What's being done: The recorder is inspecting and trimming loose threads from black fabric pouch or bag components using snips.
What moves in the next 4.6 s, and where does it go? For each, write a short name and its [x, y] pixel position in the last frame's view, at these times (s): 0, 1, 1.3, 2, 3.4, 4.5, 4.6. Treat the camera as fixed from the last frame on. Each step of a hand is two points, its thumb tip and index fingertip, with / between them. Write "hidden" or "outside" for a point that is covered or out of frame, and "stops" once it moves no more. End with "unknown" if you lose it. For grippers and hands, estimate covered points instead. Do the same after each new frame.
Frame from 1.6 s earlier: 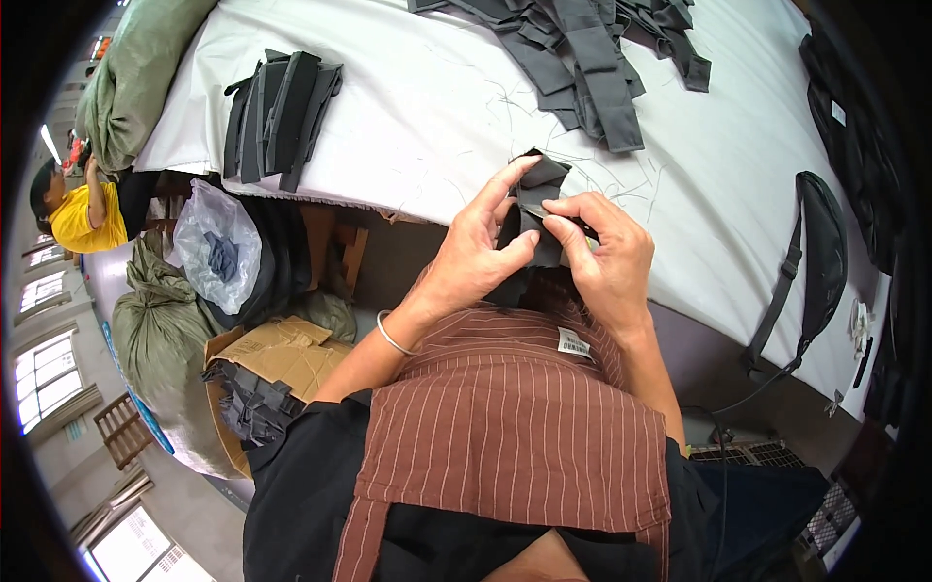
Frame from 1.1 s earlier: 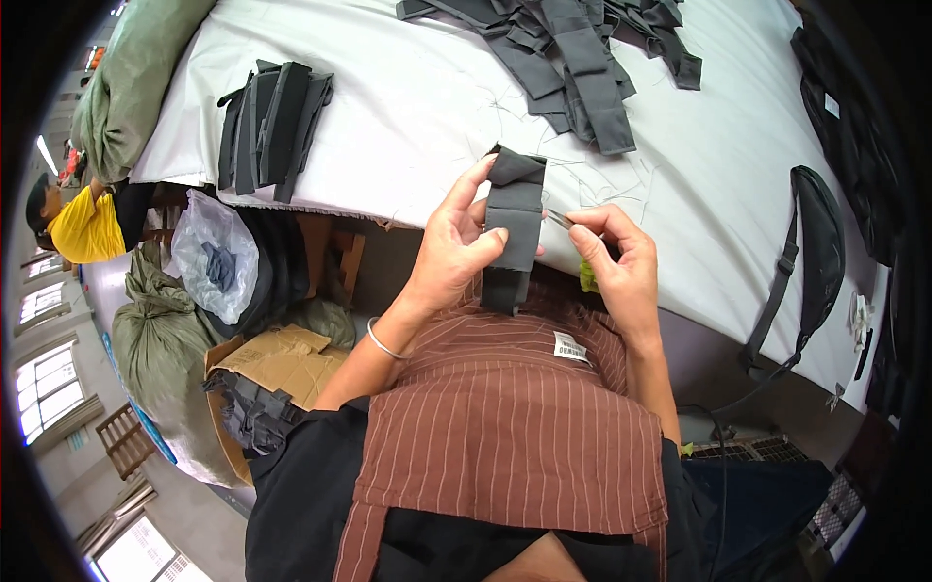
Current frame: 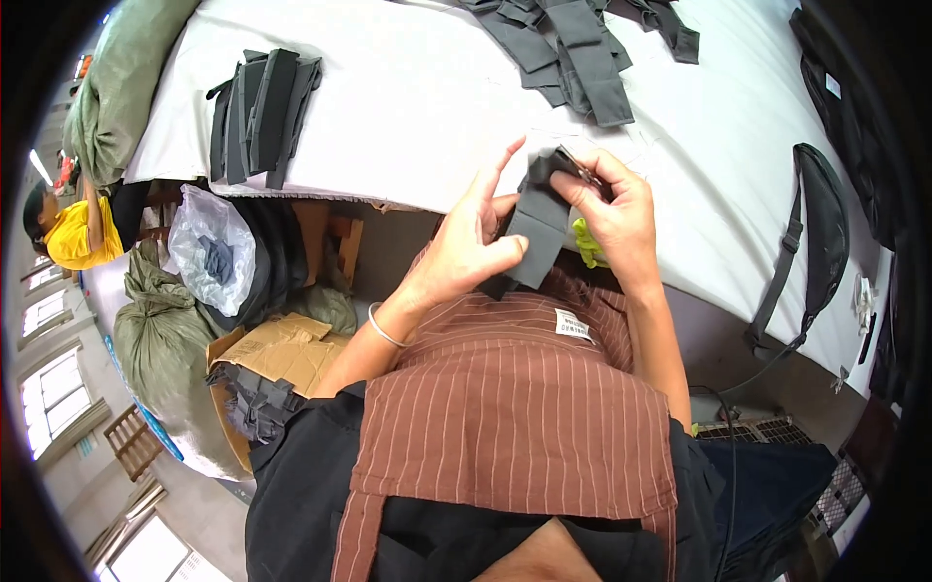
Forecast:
thread snips with yellow-green ribbon: [582, 172] [599, 184] [614, 158] [592, 161] [567, 223] [555, 239] [562, 237]
black fabric strip: [539, 221] [544, 178] [549, 188] [550, 201] [533, 173] stops
left hand: [517, 245]/[522, 145] [518, 144]/[541, 147] [528, 157]/[535, 181] [536, 175]/[539, 193] [517, 220]/[519, 199] [510, 180]/[528, 170] [519, 184]/[532, 173]
right hand: [555, 179]/[559, 169] [583, 192]/[565, 158] [591, 167]/[601, 135] [586, 169]/[592, 153] [562, 226]/[571, 215] [555, 233]/[546, 218] [550, 228]/[553, 210]

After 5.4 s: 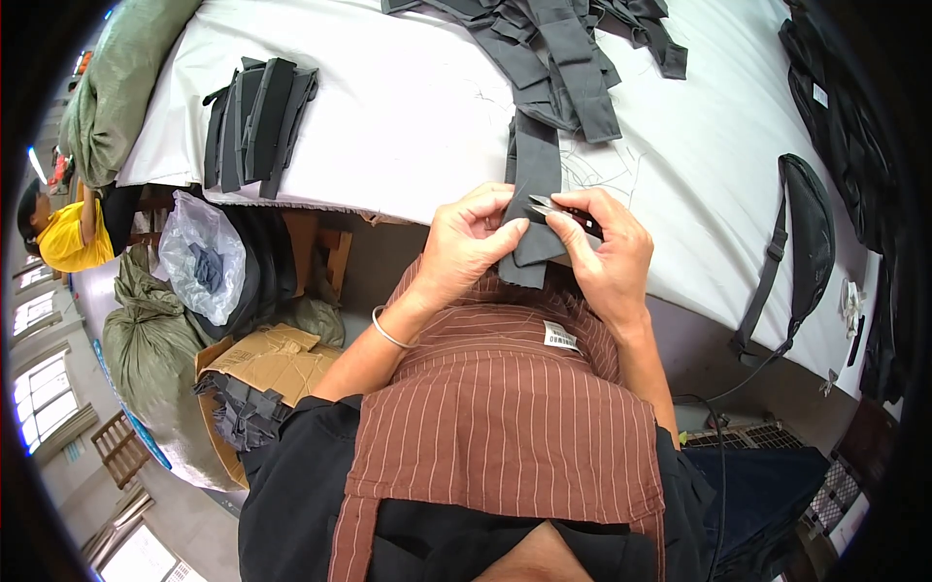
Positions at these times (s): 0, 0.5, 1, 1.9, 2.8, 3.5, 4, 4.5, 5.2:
thread snips with yellow-green ribbon: [562, 212] [552, 213] [614, 179] [584, 221] [569, 226] [572, 225] hidden hidden [626, 190]
black fabric strip: [533, 196] [540, 195] [562, 198] [499, 186] [518, 183] [514, 186] [512, 184] [510, 186] [377, 148]
left hand: [523, 225]/[533, 201] [527, 231]/[536, 213] [534, 260]/[542, 242] [524, 179]/[514, 148] [537, 192]/[528, 161] [528, 201]/[525, 165] [526, 199]/[523, 165] [526, 201]/[520, 167] [370, 147]/[367, 116]
right hand: [552, 213]/[563, 205] [546, 216]/[556, 206] [588, 207]/[587, 162] [564, 232]/[545, 224] [565, 235]/[567, 223] [567, 232]/[570, 222] [555, 227]/[542, 213] [547, 224]/[538, 213] [597, 193]/[604, 164]

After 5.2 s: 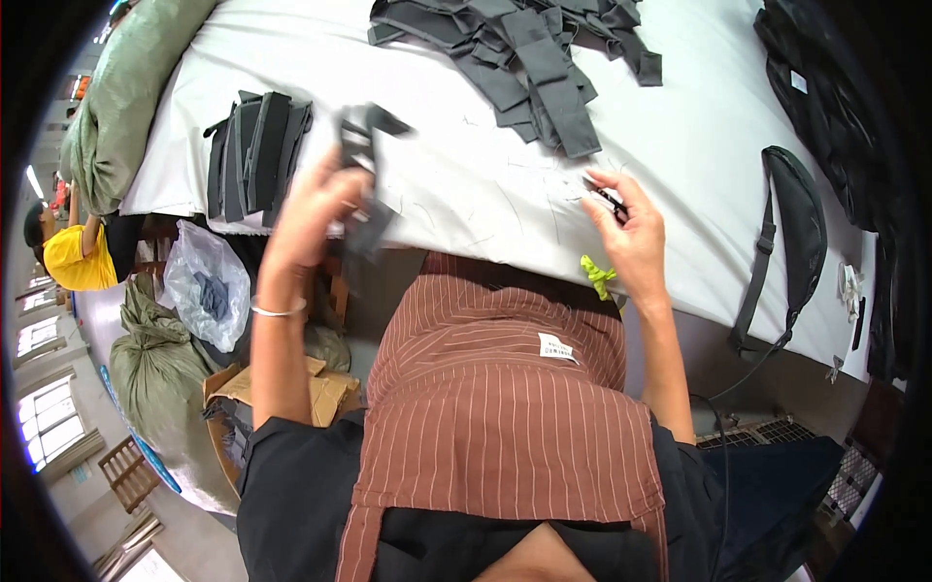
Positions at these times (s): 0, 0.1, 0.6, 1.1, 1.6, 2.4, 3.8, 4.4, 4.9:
thread snips with yellow-green ribbon: [607, 199] [581, 204] [594, 169] [587, 146] [534, 243] [519, 69] [557, 81] [670, 134] [697, 156]
black fabric strip: [363, 182] [279, 159] [270, 155] [262, 156] stops
black fabric strip: [553, 86] [553, 86] [553, 86] [543, 71] [517, 143] [475, 128] [377, 69] [589, 12] [520, 113]
heap of black fabric strips: [513, 32] [513, 32] [513, 32] [513, 32] [513, 32] [513, 32] [513, 32] outside [629, 50]
left hand: [357, 180]/[353, 149] [278, 134]/[263, 110] [279, 110]/[261, 87] [546, 253]/[558, 242] [507, 149]/[519, 162] [491, 156]/[467, 126] [411, 85]/[405, 71] [599, 27]/[614, 34] [490, 91]/[546, 111]
right hand: [579, 206]/[583, 176] [564, 212]/[572, 177] [570, 180]/[572, 157] [571, 148]/[588, 124] [529, 234]/[527, 216] [528, 72]/[514, 55] [532, 89]/[552, 63] [650, 131]/[662, 114] [672, 148]/[690, 124]

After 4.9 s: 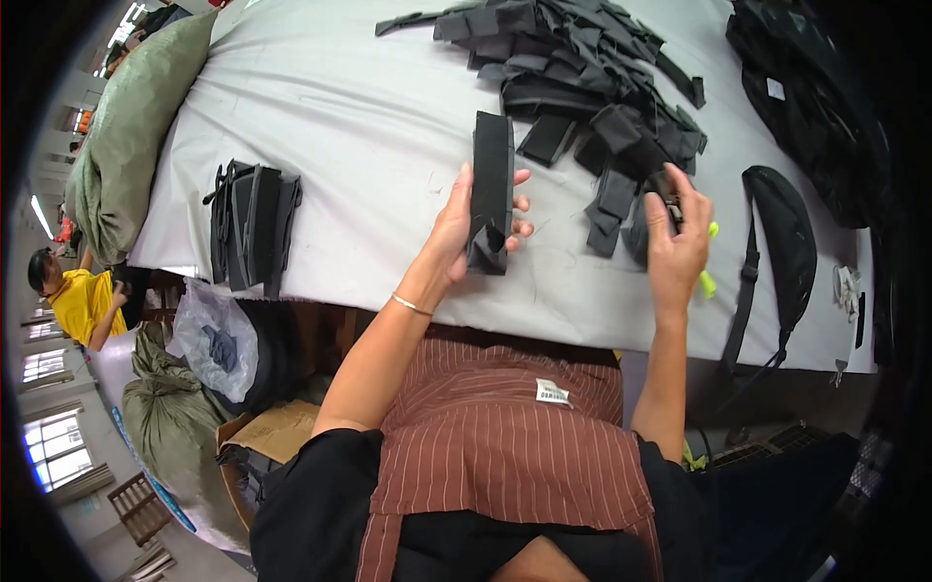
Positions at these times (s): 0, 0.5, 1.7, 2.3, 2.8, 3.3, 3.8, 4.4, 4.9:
thread snips with yellow-green ribbon: [673, 205] [528, 248] [545, 252] [535, 278] [519, 290] [540, 299] [539, 295] [540, 290] [511, 322]
black fabric strip: [491, 192] [483, 264] [499, 283] [490, 276] [497, 277] [482, 275] [481, 271] [484, 267] [491, 256]
left hand: [469, 160]/[525, 173] [447, 244]/[505, 269] [472, 273]/[504, 292] [495, 327]/[509, 295] [498, 339]/[511, 299] [483, 319]/[492, 300] [481, 318]/[489, 296] [484, 313]/[493, 298] [496, 309]/[500, 289]
right hand: [647, 200]/[664, 173] [520, 255]/[522, 233] [528, 258]/[532, 239] [530, 281]/[530, 261] [513, 288]/[521, 279] [528, 303]/[531, 288] [532, 299]/[534, 288] [530, 293]/[532, 282] [508, 323]/[510, 315]

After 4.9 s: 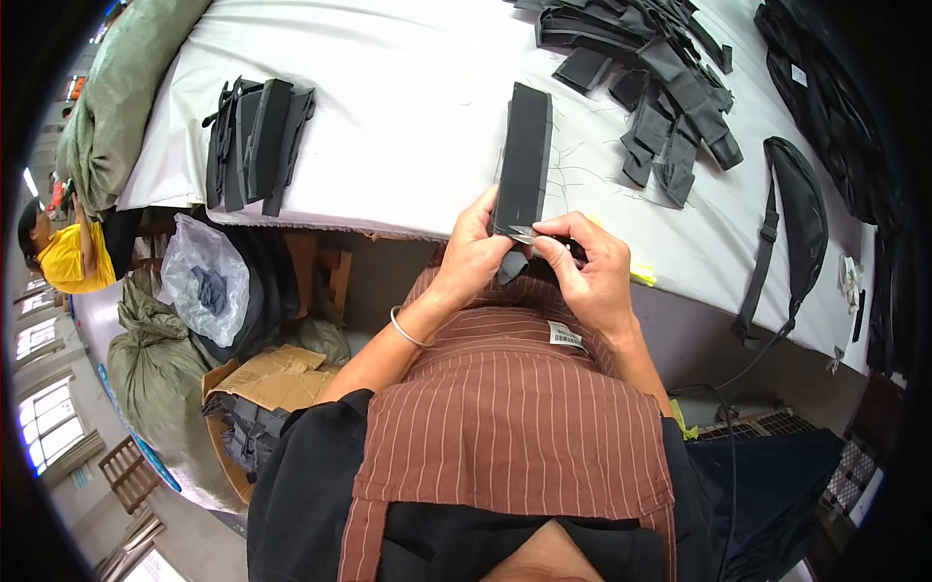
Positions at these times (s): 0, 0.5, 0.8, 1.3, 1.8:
thread snips with yellow-green ribbon: [542, 239] [557, 220] [541, 240] [544, 245] [607, 184]
black fabric strip: [523, 170] [527, 171] [527, 173] [523, 174] [526, 204]
left hand: [525, 226]/[530, 205] [524, 229]/[525, 215] [529, 228]/[528, 214] [521, 234]/[519, 221] [514, 229]/[518, 194]
right hand: [539, 239]/[542, 231] [550, 223]/[556, 220] [533, 244]/[541, 235] [539, 241]/[545, 234] [564, 181]/[557, 174]

